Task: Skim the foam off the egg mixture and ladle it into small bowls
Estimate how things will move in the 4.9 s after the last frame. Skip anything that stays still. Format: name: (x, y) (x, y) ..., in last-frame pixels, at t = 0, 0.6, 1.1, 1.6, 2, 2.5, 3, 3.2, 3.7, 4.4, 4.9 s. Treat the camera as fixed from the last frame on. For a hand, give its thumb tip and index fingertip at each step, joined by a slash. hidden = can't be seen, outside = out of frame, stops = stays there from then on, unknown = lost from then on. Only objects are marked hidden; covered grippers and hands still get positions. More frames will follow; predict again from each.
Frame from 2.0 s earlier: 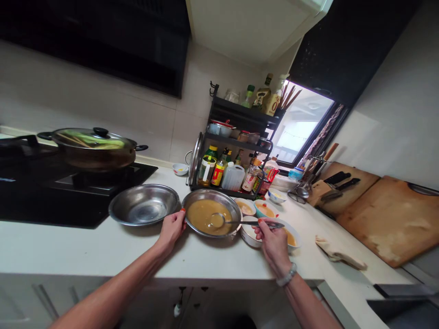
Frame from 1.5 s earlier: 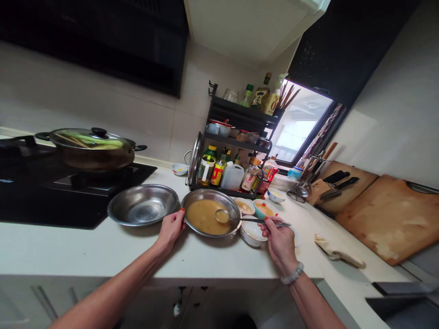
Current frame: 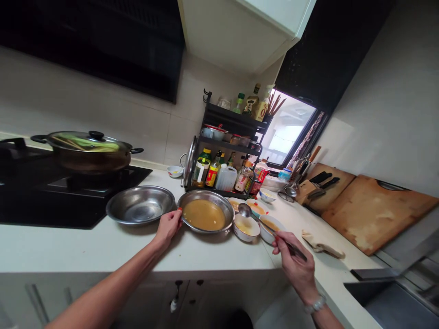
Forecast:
long-handled metal ladle: (270, 230) (228, 224) (230, 221) (240, 218) (247, 219) (274, 222) (276, 231) (262, 225) (235, 221) (244, 219) (244, 220)
right hand: (276, 240)/(275, 235) (235, 219)/(236, 221) (242, 215)/(244, 217) (252, 214)/(254, 216) (259, 214)/(262, 216) (286, 218)/(289, 220) (283, 242)/(279, 237) (270, 231)/(269, 226) (243, 218)/(244, 220) (255, 215)/(256, 218) (255, 216)/(256, 218)

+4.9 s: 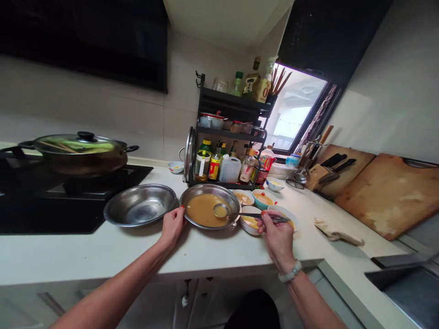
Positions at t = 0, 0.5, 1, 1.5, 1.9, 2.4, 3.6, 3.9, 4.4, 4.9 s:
long-handled metal ladle: (250, 215) (251, 213) (291, 219) (281, 222) (236, 215) (244, 213) (283, 226) (234, 211) (231, 213) (250, 213)
right hand: (262, 210)/(265, 212) (263, 208)/(267, 209) (304, 216)/(309, 218) (290, 232)/(287, 226) (241, 215)/(241, 215) (257, 207)/(260, 209) (290, 240)/(289, 232) (241, 215)/(238, 213) (244, 207)/(246, 209) (262, 209)/(266, 210)

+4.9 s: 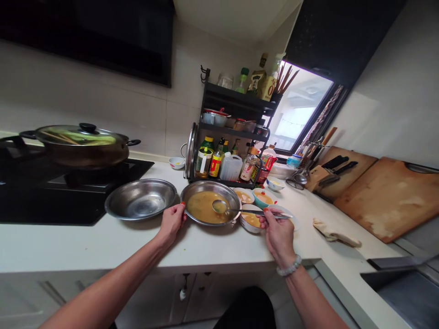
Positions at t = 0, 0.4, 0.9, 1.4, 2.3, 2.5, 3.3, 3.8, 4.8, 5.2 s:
long-handled metal ladle: (251, 211) (278, 213) (293, 231) (234, 214) (251, 211) (259, 212) (286, 228) (233, 211) (261, 211) (293, 220)
right hand: (264, 207)/(267, 208) (292, 212)/(296, 212) (302, 236)/(300, 232) (241, 218)/(238, 215) (264, 207)/(267, 209) (273, 208)/(277, 210) (293, 242)/(292, 236) (240, 211)/(240, 210) (277, 208)/(280, 209) (305, 217)/(309, 218)

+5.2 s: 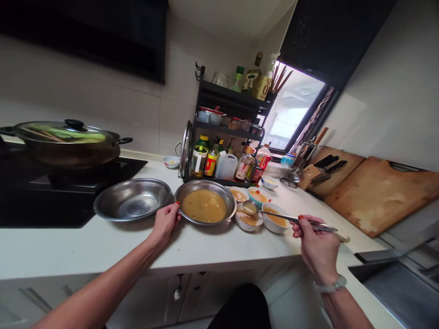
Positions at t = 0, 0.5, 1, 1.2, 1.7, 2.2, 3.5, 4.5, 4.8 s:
long-handled metal ladle: (286, 218) (269, 216) (235, 209) (237, 209) (254, 208) (289, 223) (239, 208) (290, 223) (283, 226)
right hand: (298, 214)/(302, 216) (277, 223)/(277, 218) (244, 205)/(245, 207) (249, 204)/(252, 206) (266, 206)/(270, 206) (299, 222)/(301, 222) (251, 203)/(254, 206) (299, 222)/(301, 222) (290, 237)/(289, 232)

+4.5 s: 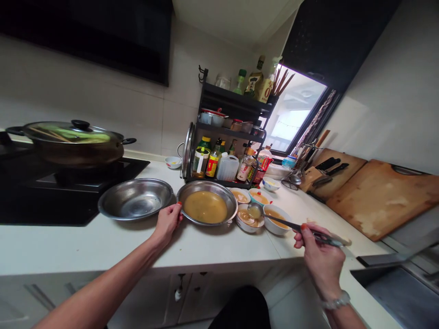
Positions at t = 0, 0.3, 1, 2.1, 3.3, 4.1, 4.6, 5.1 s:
long-handled metal ladle: (292, 225) (285, 227) (236, 211) (291, 218) (235, 212) (234, 206) (236, 210) (247, 210)
right hand: (301, 224)/(303, 224) (291, 239)/(291, 233) (245, 207)/(247, 209) (303, 217)/(307, 218) (243, 208)/(245, 210) (239, 207)/(240, 206) (247, 203)/(249, 206) (259, 206)/(263, 208)

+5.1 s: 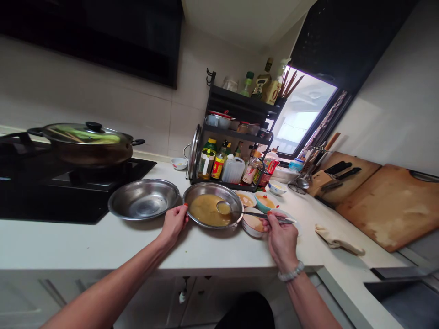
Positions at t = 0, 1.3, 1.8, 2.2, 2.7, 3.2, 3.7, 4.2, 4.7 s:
long-handled metal ladle: (254, 214) (287, 224) (230, 218) (237, 218) (251, 217) (249, 216) (273, 218) (297, 233) (274, 226)
right hand: (267, 211)/(270, 212) (296, 233)/(294, 228) (238, 217)/(238, 217) (251, 212)/(253, 214) (262, 212)/(263, 214) (263, 211)/(265, 215) (289, 215)/(293, 218) (310, 234)/(311, 233) unknown

